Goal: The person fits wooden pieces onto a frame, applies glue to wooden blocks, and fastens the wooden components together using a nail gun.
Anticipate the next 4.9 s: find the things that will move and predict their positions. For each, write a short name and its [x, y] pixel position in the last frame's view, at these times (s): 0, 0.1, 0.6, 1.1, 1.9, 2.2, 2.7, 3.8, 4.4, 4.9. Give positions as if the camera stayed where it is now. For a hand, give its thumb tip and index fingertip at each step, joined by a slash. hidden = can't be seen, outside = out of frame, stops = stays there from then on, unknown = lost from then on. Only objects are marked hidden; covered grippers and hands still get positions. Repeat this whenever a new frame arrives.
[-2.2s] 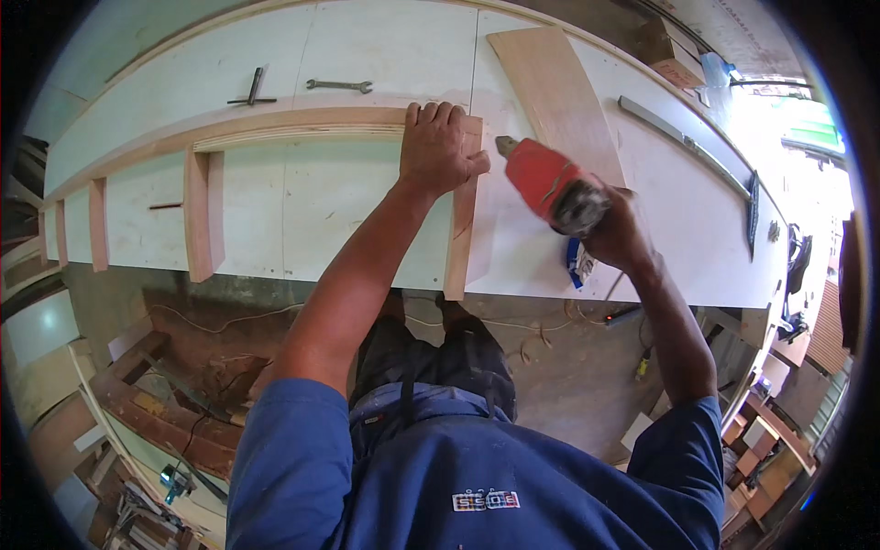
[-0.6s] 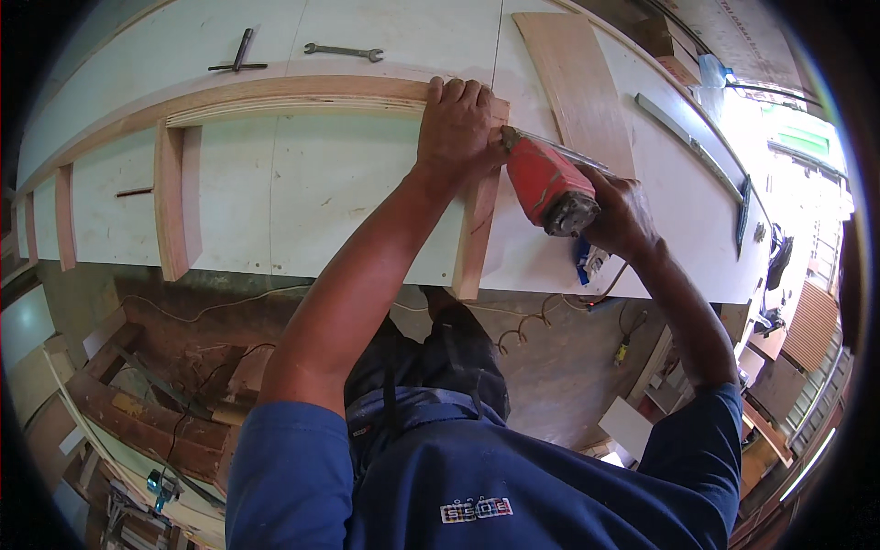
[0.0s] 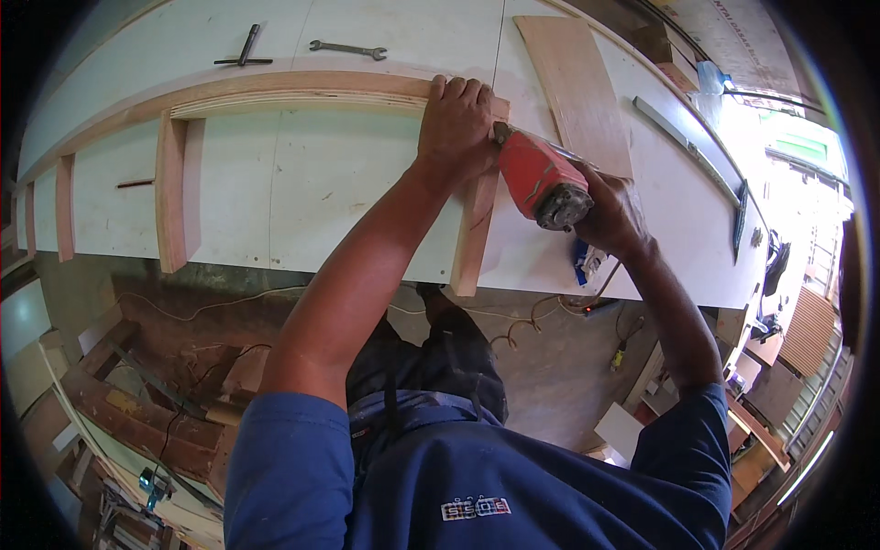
red pneumatic nail gun: [542, 180] [539, 179] [538, 179] [609, 112] [569, 79] [568, 87] [564, 84] [694, 231] [663, 217] [675, 248]
long wooden frame with blocks: [172, 104] [169, 107] [171, 100] [113, 108] [97, 69] [97, 65] [112, 57] [93, 144] [60, 249] [60, 249]
left hand: [499, 123]/[482, 92] [497, 125]/[483, 92] [495, 126]/[485, 90] [502, 146]/[471, 91] [509, 154]/[482, 108] [511, 156]/[482, 109] [513, 157]/[488, 107] [500, 148]/[459, 83] [377, 363]/[360, 364] [329, 368]/[330, 374]
right hand: [570, 198]/[559, 165] [570, 197]/[559, 165] [572, 195]/[558, 165] [608, 153]/[598, 137] [579, 108]/[589, 106] [575, 112]/[586, 113] [570, 106]/[581, 104] [685, 223]/[679, 220] [663, 216]/[660, 212] [614, 154]/[622, 145]

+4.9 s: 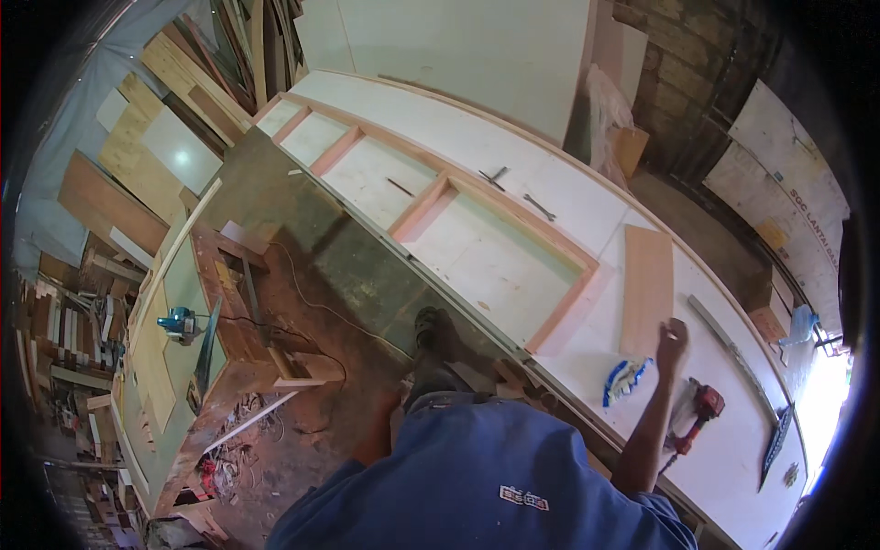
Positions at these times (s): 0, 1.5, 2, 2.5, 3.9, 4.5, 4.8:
long wooden frame with blocks: [426, 162] [377, 130] [376, 147] [414, 161] [424, 172] stops
narrow plywood strip: [520, 223] [511, 227] [519, 270] [512, 256] [518, 244] stops
left hand: [397, 391]/[391, 397] [427, 174]/[424, 159] [421, 186]/[419, 175] [422, 176]/[412, 166] [412, 194]/[409, 186] [497, 248]/[517, 225] [515, 260]/[534, 238]
right hand: [662, 327]/[669, 323] [520, 246]/[533, 231] [521, 280]/[535, 276] [515, 264]/[527, 256] [498, 343]/[506, 350] [566, 323]/[586, 319] [563, 319]/[583, 309]

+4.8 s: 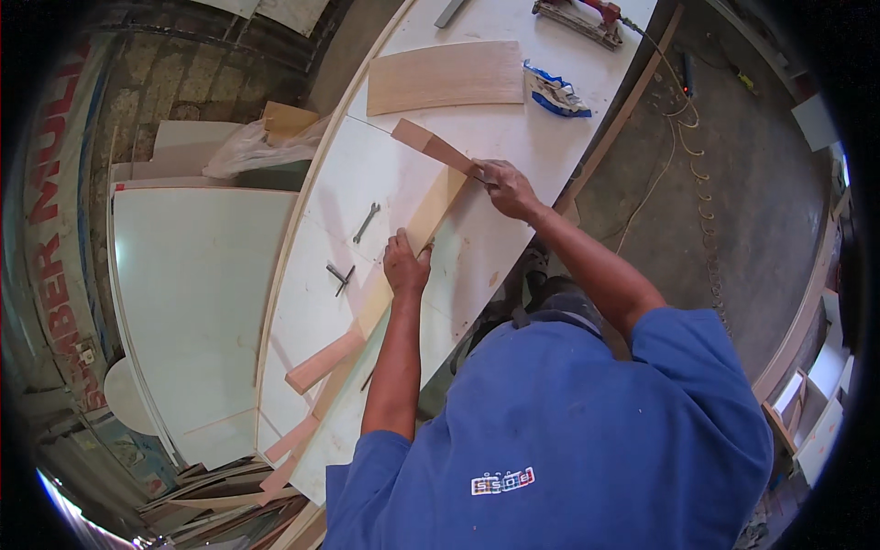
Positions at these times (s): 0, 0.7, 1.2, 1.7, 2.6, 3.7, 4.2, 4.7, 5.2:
long wooden frame with blocks: [345, 366] [348, 358] [342, 368] [344, 364] [346, 360] [351, 341] [353, 337] [352, 333] [364, 281]
narrow plywood strip: [411, 245] [413, 242] [407, 255] [404, 259] [410, 250] [388, 256] stops
left hand: [429, 248]/[400, 229] [409, 312]/[375, 313] [381, 330]/[358, 329] [377, 328]/[363, 326] [375, 335]/[364, 335] [375, 120]/[436, 126] [386, 120]/[418, 122] [386, 117]/[419, 117] [381, 134]/[433, 153]
right hand: [490, 183]/[473, 160] [490, 187]/[482, 172] [410, 274]/[381, 261] [408, 271]/[388, 263] [444, 214]/[423, 209] [497, 181]/[475, 165] [496, 181]/[475, 164] [530, 179]/[527, 157] [617, 25]/[618, 14]

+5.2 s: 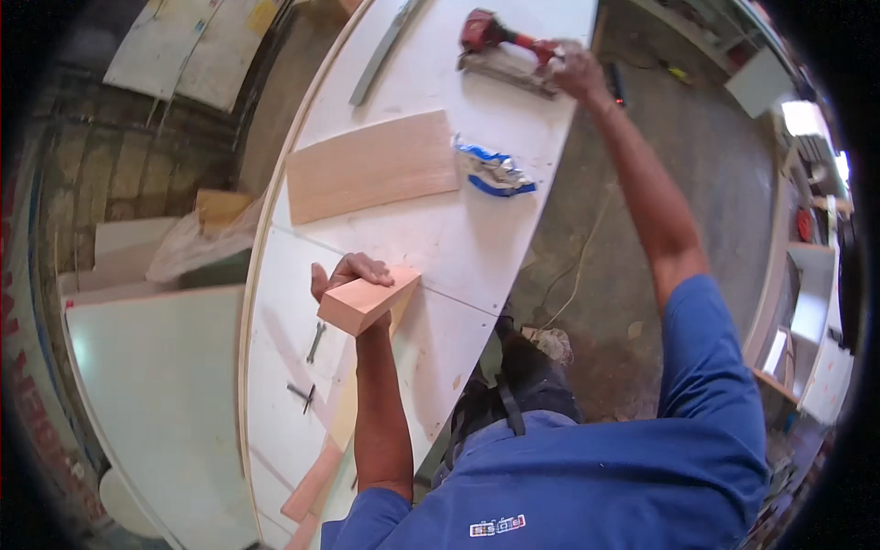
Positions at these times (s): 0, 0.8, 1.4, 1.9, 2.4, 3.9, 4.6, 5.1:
red pneumatic nail gun: [506, 55] [596, 113] [501, 335] [452, 328] [451, 331] [446, 338] [449, 335] [544, 349]
long wooden frame with blocks: [330, 454] [332, 461] [391, 335] [388, 322] [389, 321] [389, 322] [393, 318] [335, 475]
left hand: [305, 270]/[365, 282] [301, 264]/[361, 278] [300, 258]/[357, 266] [299, 271]/[360, 271] [304, 273]/[326, 240] [298, 272]/[361, 276] [300, 267]/[361, 276] [316, 314]/[331, 310]
right hand: [547, 63]/[546, 49] [594, 97]/[599, 95] [486, 349]/[489, 334] [430, 353]/[439, 346] [427, 355]/[432, 343] [423, 363]/[427, 345] [425, 361]/[427, 354] [518, 352]/[524, 341]

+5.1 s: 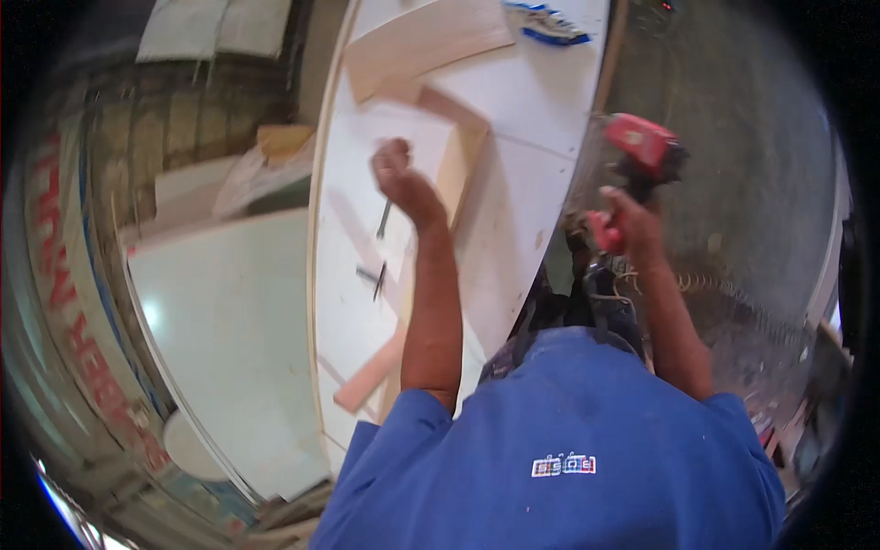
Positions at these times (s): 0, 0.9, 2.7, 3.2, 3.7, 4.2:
red pneumatic nail gun: [630, 176] [571, 379] [443, 379] stops
long wooden frame with blocks: [399, 344] [402, 384] [404, 363] [406, 356] [405, 353] [406, 348]
left hand: [380, 150]/[398, 148] [307, 371]/[328, 341] [337, 365]/[364, 355] [327, 366]/[364, 356] [337, 362]/[363, 356] [336, 366]/[366, 356]
right hand: [602, 190]/[608, 183] [561, 383]/[566, 362] [430, 388]/[435, 391] stops

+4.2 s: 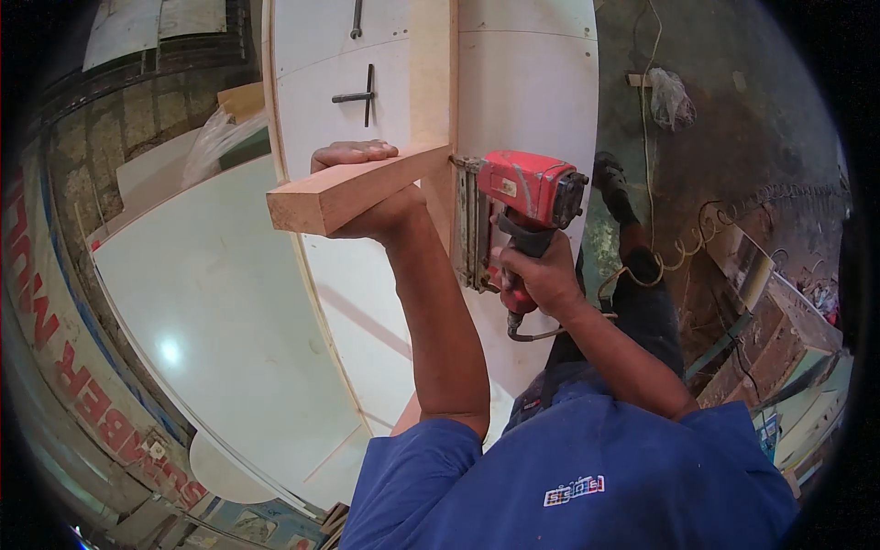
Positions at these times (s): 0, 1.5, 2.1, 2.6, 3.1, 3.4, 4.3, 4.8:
red pneumatic nail gun: [518, 213] hidden hidden outside hidden hidden hidden hidden
long wooden frame with blocks: [437, 199] [437, 207] [437, 216] [449, 230] [449, 230] [451, 215] [446, 264] [437, 349]
narrow plywood strip: [432, 55] [430, 10] [427, 2] [425, 4] [433, 4] [444, 11] hidden [409, 261]
left hand: [294, 190]/[355, 163] [455, 13]/[410, 14] [450, 17]/[414, 16] [462, 16]/[419, 13] [432, 235]/[431, 244] [391, 206]/[402, 215] [384, 215]/[401, 221] [472, 363]/[483, 363]
right hand: [497, 251]/[504, 255] outside unknown

